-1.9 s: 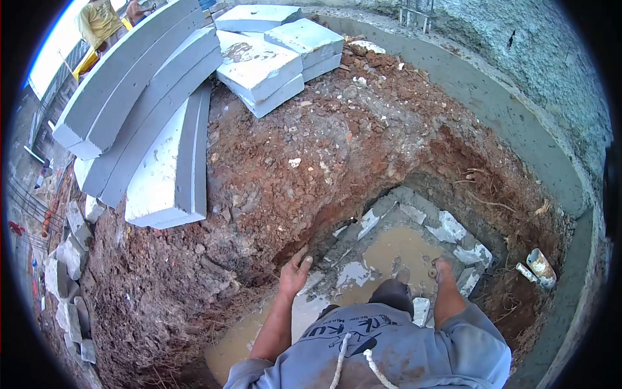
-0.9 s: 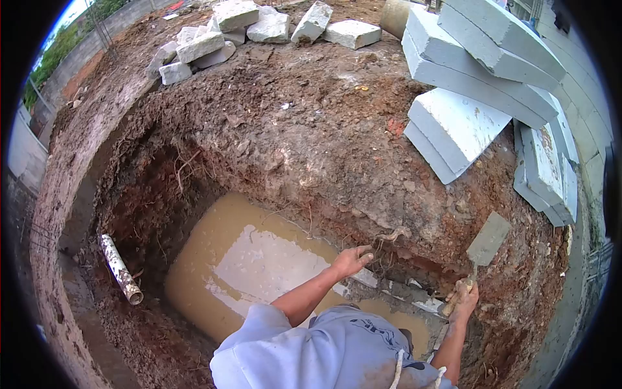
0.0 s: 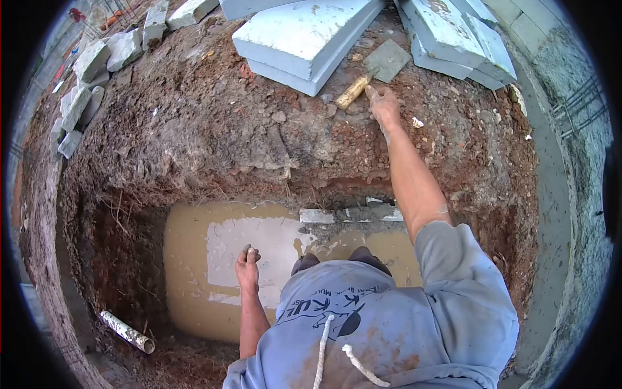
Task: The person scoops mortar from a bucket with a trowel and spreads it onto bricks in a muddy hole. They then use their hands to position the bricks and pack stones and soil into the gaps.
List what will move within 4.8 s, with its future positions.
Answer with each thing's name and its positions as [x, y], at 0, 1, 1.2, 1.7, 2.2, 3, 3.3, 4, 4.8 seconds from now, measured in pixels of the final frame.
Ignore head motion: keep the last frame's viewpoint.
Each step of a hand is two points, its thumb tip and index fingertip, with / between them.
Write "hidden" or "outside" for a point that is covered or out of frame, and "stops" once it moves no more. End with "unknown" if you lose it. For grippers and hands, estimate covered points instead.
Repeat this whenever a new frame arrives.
flat white block fragment: [518, 99] [518, 99] [518, 99] [518, 99] [518, 99] [518, 99] [518, 99] [514, 92] [460, 173]
left hand: [252, 250]/[250, 246] [377, 210]/[377, 202] [371, 219]/[372, 212] [375, 221]/[376, 215] [408, 233]/[409, 224] [460, 177]/[457, 165] [500, 72]/[498, 56] [483, 57]/[483, 43] [476, 51]/[468, 35]
right hand: [368, 88]/[373, 95] [378, 329]/[381, 327] [378, 333]/[379, 331] [364, 343]/[362, 341] [394, 339]/[388, 340] [450, 293]/[455, 296] [507, 217]/[515, 217] [515, 95]/[518, 98] [536, 166]/[537, 162]

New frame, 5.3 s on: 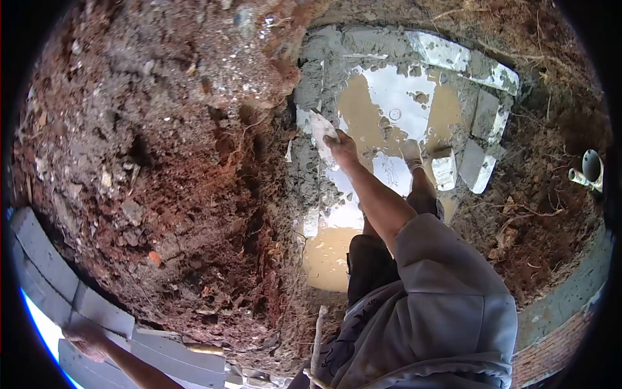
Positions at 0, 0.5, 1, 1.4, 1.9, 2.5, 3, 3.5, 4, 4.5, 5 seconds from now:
flat white block fragment: [324, 136] [294, 87] hidden hidden hidden hidden hidden hidden hidden hidden hidden
right hand: [324, 137]/[327, 130] [283, 106]/[285, 105] [344, 102]/[339, 97] unknown

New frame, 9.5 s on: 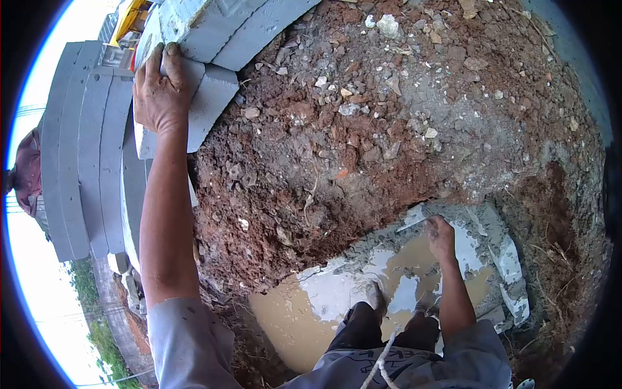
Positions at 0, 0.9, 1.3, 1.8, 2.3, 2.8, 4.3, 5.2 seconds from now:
handful of soil and gravel: hidden [352, 117] [352, 117] [361, 99] [393, 153] [446, 277] hidden hidden
left hand: [174, 50]/[159, 47] [178, 50]/[156, 47] [289, 101]/[271, 57] [352, 98]/[343, 82] [388, 144]/[386, 134] [444, 268]/[445, 265] [401, 261]/[402, 256] [452, 220]/[466, 229]
right hand: [424, 226]/[426, 224] [368, 134]/[424, 121] [342, 109]/[384, 90] [370, 110]/[389, 95] [419, 157]/[409, 134] [457, 274]/[452, 266] [437, 274]/[444, 267] [511, 207]/[536, 184]

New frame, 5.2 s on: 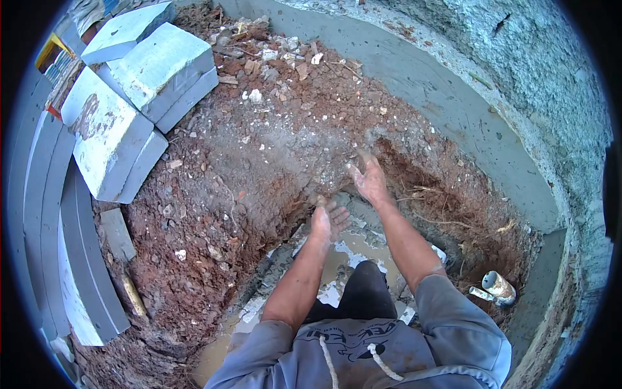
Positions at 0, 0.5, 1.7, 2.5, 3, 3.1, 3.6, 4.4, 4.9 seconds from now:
handful of reddish soil and stone chips: hidden hidden [310, 90] [313, 98] [323, 112] [320, 112] [321, 113] [330, 180] [284, 273]
thin pale stick: hidden hidden hidden hidden [340, 107] [337, 111] [310, 109] [328, 90] [328, 90]
left hand: [320, 196]/[335, 203] [337, 142]/[363, 151] [330, 130]/[351, 136] [327, 127]/[348, 131] [318, 129]/[329, 130] [313, 128]/[323, 129] [299, 124]/[314, 118] [308, 183]/[315, 173] [262, 276]/[272, 266]
right hand: [349, 167]/[360, 150] [299, 56]/[303, 42] [303, 69]/[305, 56] [304, 75]/[312, 63] [311, 87]/[315, 74] [310, 90]/[314, 77] [300, 92]/[296, 86] [326, 162]/[319, 168] [278, 248]/[275, 259]

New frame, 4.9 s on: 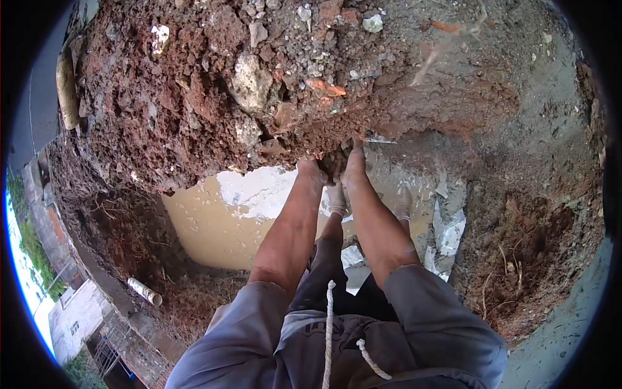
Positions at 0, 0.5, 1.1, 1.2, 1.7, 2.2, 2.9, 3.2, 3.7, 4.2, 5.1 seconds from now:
handful of soil with a white stone: hidden hidden hidden hidden hidden hidden hidden hidden [528, 237] [285, 153] hidden
left hand: [305, 142]/[329, 141] [330, 183]/[336, 179] unknown
right hand: [361, 134]/[342, 137] [393, 198]/[396, 193] [592, 171]/[601, 199] [590, 129]/[603, 163] unknown

